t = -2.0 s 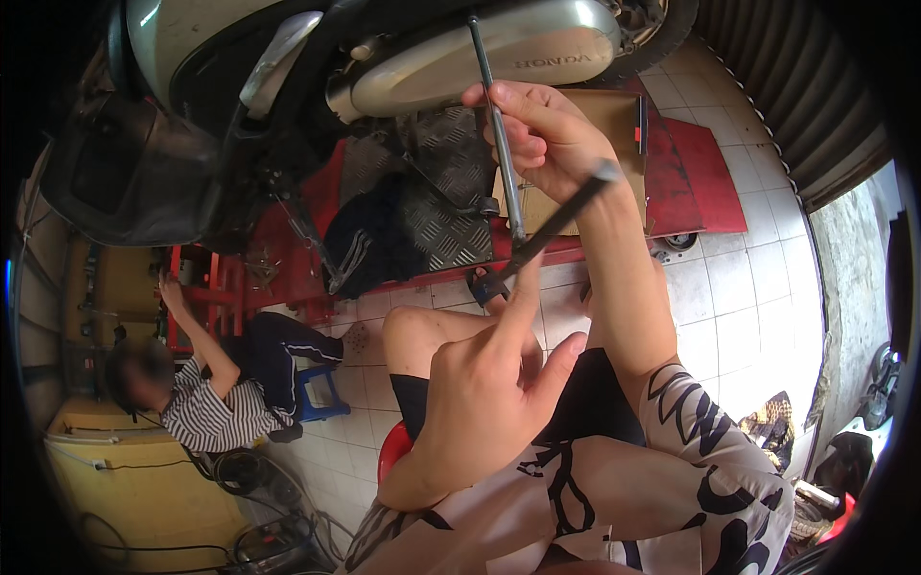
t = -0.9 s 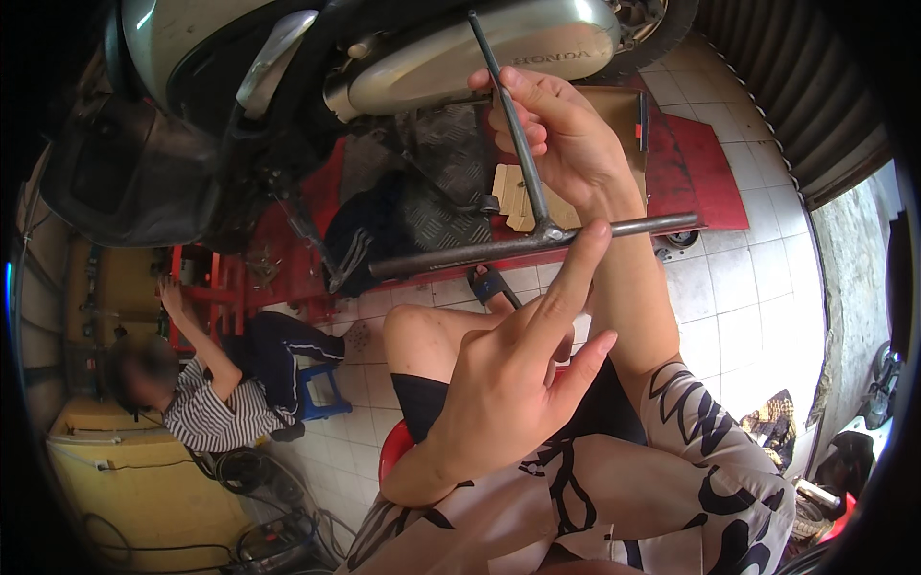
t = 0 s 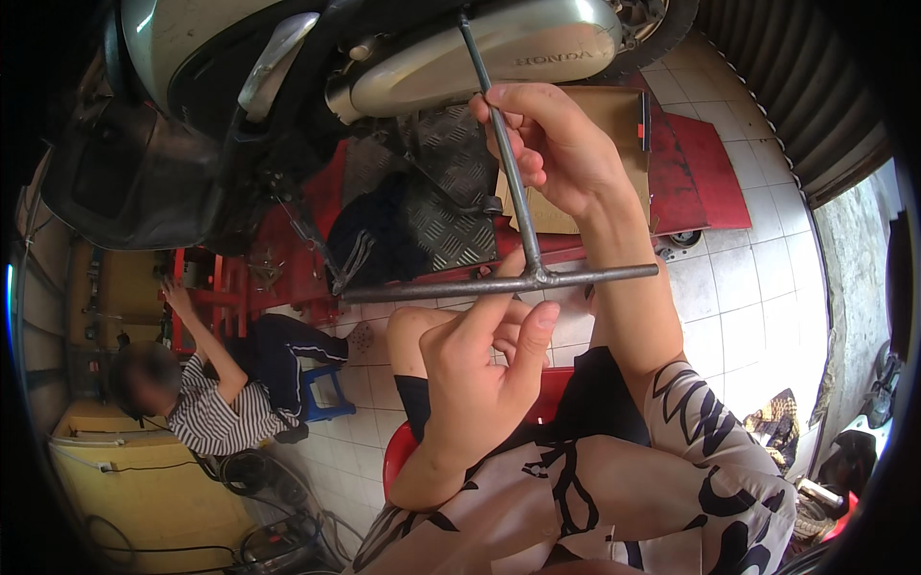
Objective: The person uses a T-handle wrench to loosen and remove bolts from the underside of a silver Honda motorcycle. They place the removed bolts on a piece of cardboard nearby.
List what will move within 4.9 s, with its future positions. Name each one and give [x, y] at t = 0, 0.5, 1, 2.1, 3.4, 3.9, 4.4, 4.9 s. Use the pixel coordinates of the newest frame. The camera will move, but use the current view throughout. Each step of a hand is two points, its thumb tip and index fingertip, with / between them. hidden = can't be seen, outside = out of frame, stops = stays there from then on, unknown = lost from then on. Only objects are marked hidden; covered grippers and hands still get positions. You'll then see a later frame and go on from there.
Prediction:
metal T-handle wrench: [514, 187] [514, 164] [496, 169] [451, 183] [492, 218] [457, 216] stops
long silver bolt: hidden hidden hidden hidden [383, 173] [368, 174] [361, 171] [362, 164]
left hand: [549, 307]/[530, 262] [514, 266]/[507, 217] [534, 279]/[553, 227] [406, 243]/[503, 174] [387, 176]/[393, 171] [374, 180]/[377, 173] [373, 178]/[371, 171] [375, 178]/[374, 165]
right hand: [493, 88]/[478, 118] [504, 71]/[487, 102] [488, 118]/[481, 158] [460, 107]/[442, 131] [513, 237]/[544, 244] [496, 242]/[527, 252] stops

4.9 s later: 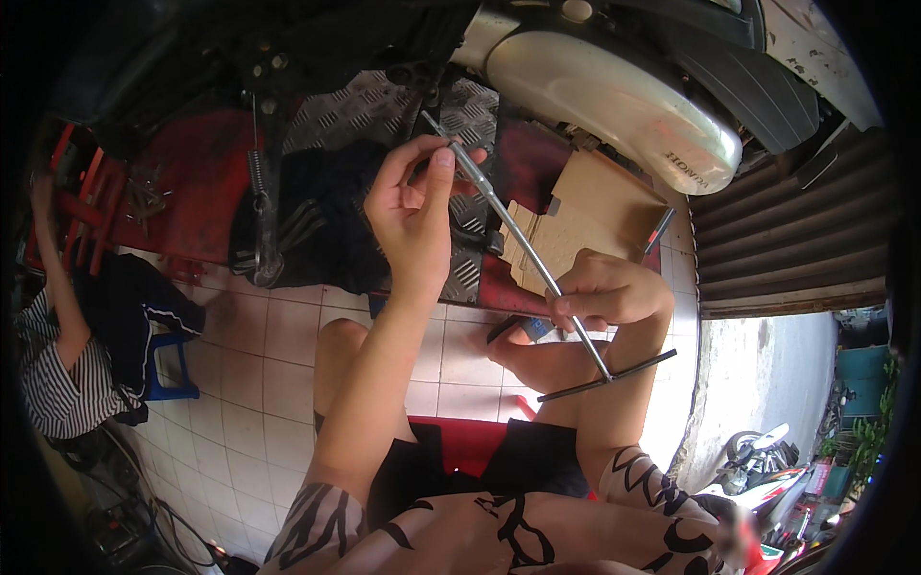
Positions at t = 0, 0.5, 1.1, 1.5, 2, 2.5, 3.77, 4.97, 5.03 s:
metal T-handle wrench: [535, 262] [555, 224] [551, 247] [470, 247] [426, 231] [436, 231] [429, 235] [416, 225] [412, 222]
long silver bolt: [433, 124] [509, 12] hidden hidden hidden hidden hidden hidden hidden
left hand: [446, 155]/[445, 134] [530, 67]/[522, 34] [530, 49]/[511, 33] [260, 262]/[323, 209] [425, 400]/[442, 340] [395, 427]/[355, 352] [459, 429]/[452, 367] [395, 417]/[442, 367] [365, 402]/[445, 360]
right hand: [561, 306]/[573, 329] [563, 243]/[559, 302] [558, 180]/[553, 252] [489, 122]/[466, 191] [432, 264]/[381, 302] [422, 254]/[392, 271] [430, 225]/[394, 243] [420, 249]/[380, 291] [415, 249]/[375, 290]

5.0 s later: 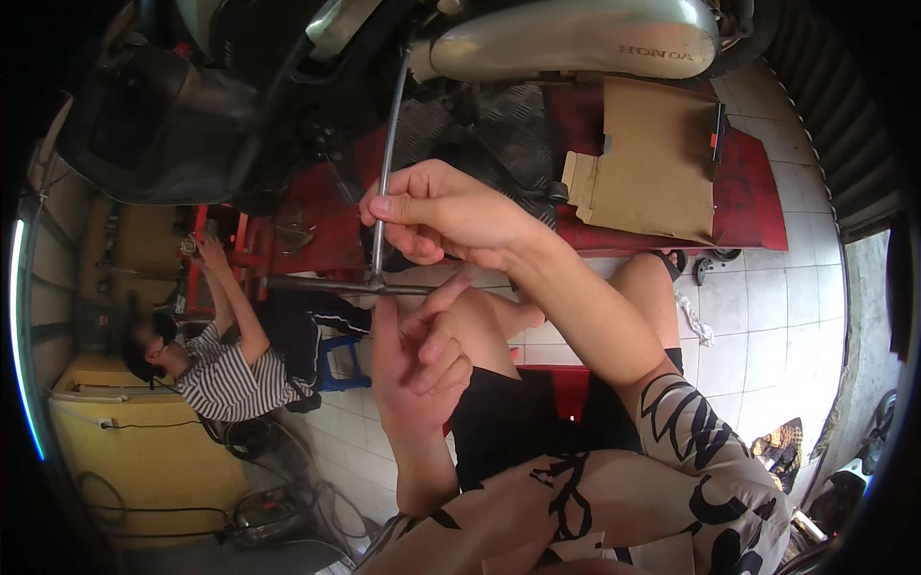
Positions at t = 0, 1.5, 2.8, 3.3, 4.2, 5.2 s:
metal T-handle wrench: [383, 191] [390, 180] [394, 180] [389, 184] [397, 173] [404, 180]
left hand: [390, 296]/[461, 273] [390, 298]/[380, 266] [387, 334]/[342, 287] [458, 297]/[472, 271] [418, 279]/[429, 234] [399, 265]/[398, 279]
right hand: [366, 203]/[368, 228] [376, 171]/[376, 197] [382, 164]/[386, 193] [382, 159]/[375, 185] [379, 155]/[375, 178] [405, 147]/[395, 168]

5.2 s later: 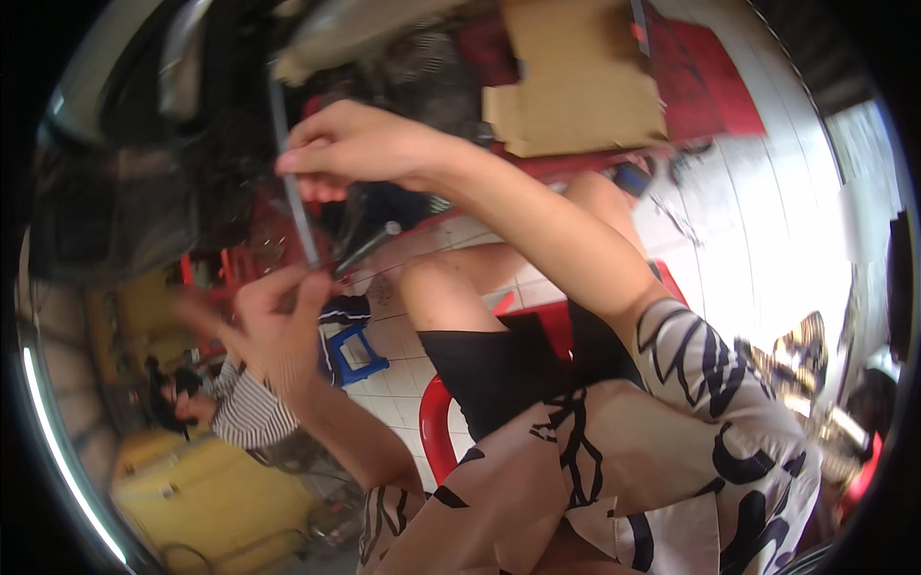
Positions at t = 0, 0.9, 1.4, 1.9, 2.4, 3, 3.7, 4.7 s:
metal T-handle wrench: [294, 194] [251, 220] [311, 159] [285, 199] [293, 163] [309, 176] [326, 164] [279, 205]
left hand: [309, 271]/[323, 279] [263, 268]/[219, 266] [312, 223]/[338, 200] [303, 239]/[301, 240] [327, 219]/[325, 204] [309, 240]/[322, 214] [400, 254]/[384, 218] [307, 224]/[319, 214]
right hand: [283, 167]/[289, 185] [252, 209]/[260, 215] [299, 151]/[308, 163] [280, 160]/[296, 172] [311, 129]/[318, 139] [271, 123]/[269, 125] [303, 108]/[304, 121] [261, 122]/[303, 127]

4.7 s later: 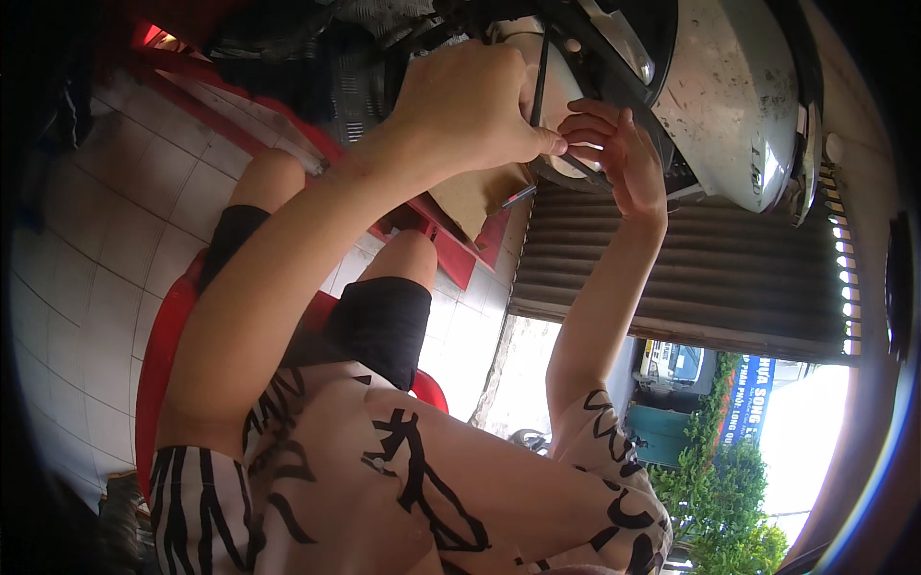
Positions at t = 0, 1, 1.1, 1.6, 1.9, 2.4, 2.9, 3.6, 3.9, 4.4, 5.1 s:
metal T-handle wrench: [540, 93] [549, 83] [544, 80] [526, 82] [524, 66] [512, 92] [517, 88] [518, 101] [512, 71] [525, 75] [504, 93]
left hand: [553, 145]/[513, 120] [530, 169]/[541, 165] [527, 165]/[524, 166] [506, 112]/[544, 138] [531, 131]/[531, 116] [509, 141]/[483, 144] [515, 169]/[540, 194] [506, 163]/[536, 141] [488, 107]/[515, 133] [531, 76]/[532, 57] [506, 123]/[504, 103]
right hand: [602, 110]/[565, 108] [562, 87]/[535, 91] [551, 85]/[537, 97] [533, 67]/[521, 81] [528, 75]/[516, 81] [529, 69]/[515, 78] [538, 59]/[530, 69] [534, 67]/[528, 76] [534, 46]/[527, 53] [550, 49]/[536, 47] [526, 65]/[506, 78]

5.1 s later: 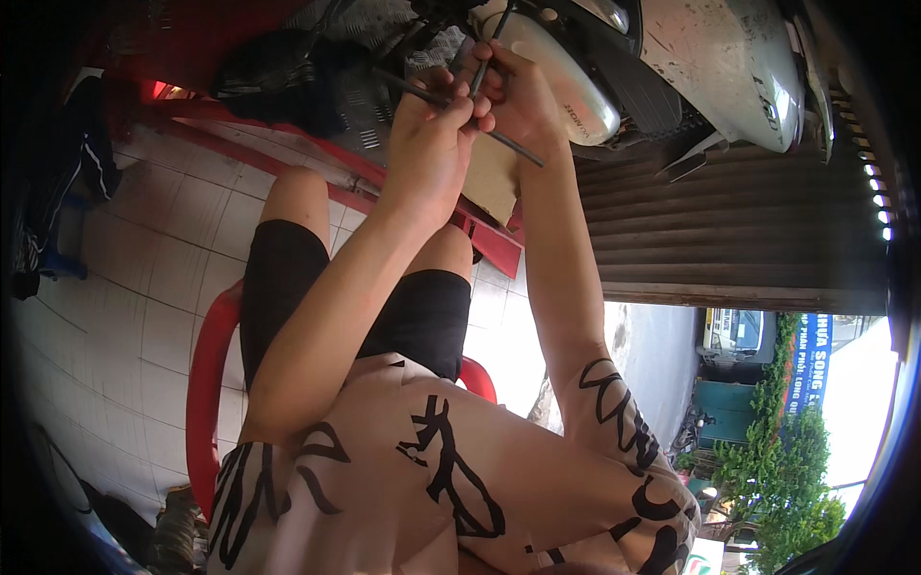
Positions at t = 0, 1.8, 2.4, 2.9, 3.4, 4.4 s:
metal T-handle wrench: [479, 78] [573, 282] [557, 332] [551, 268] [530, 244] [530, 233]
right hand: [500, 48]/[483, 64] [529, 294]/[507, 318] [537, 305]/[526, 327] [505, 292]/[495, 306] [506, 293]/[495, 292] [506, 289]/[497, 292]

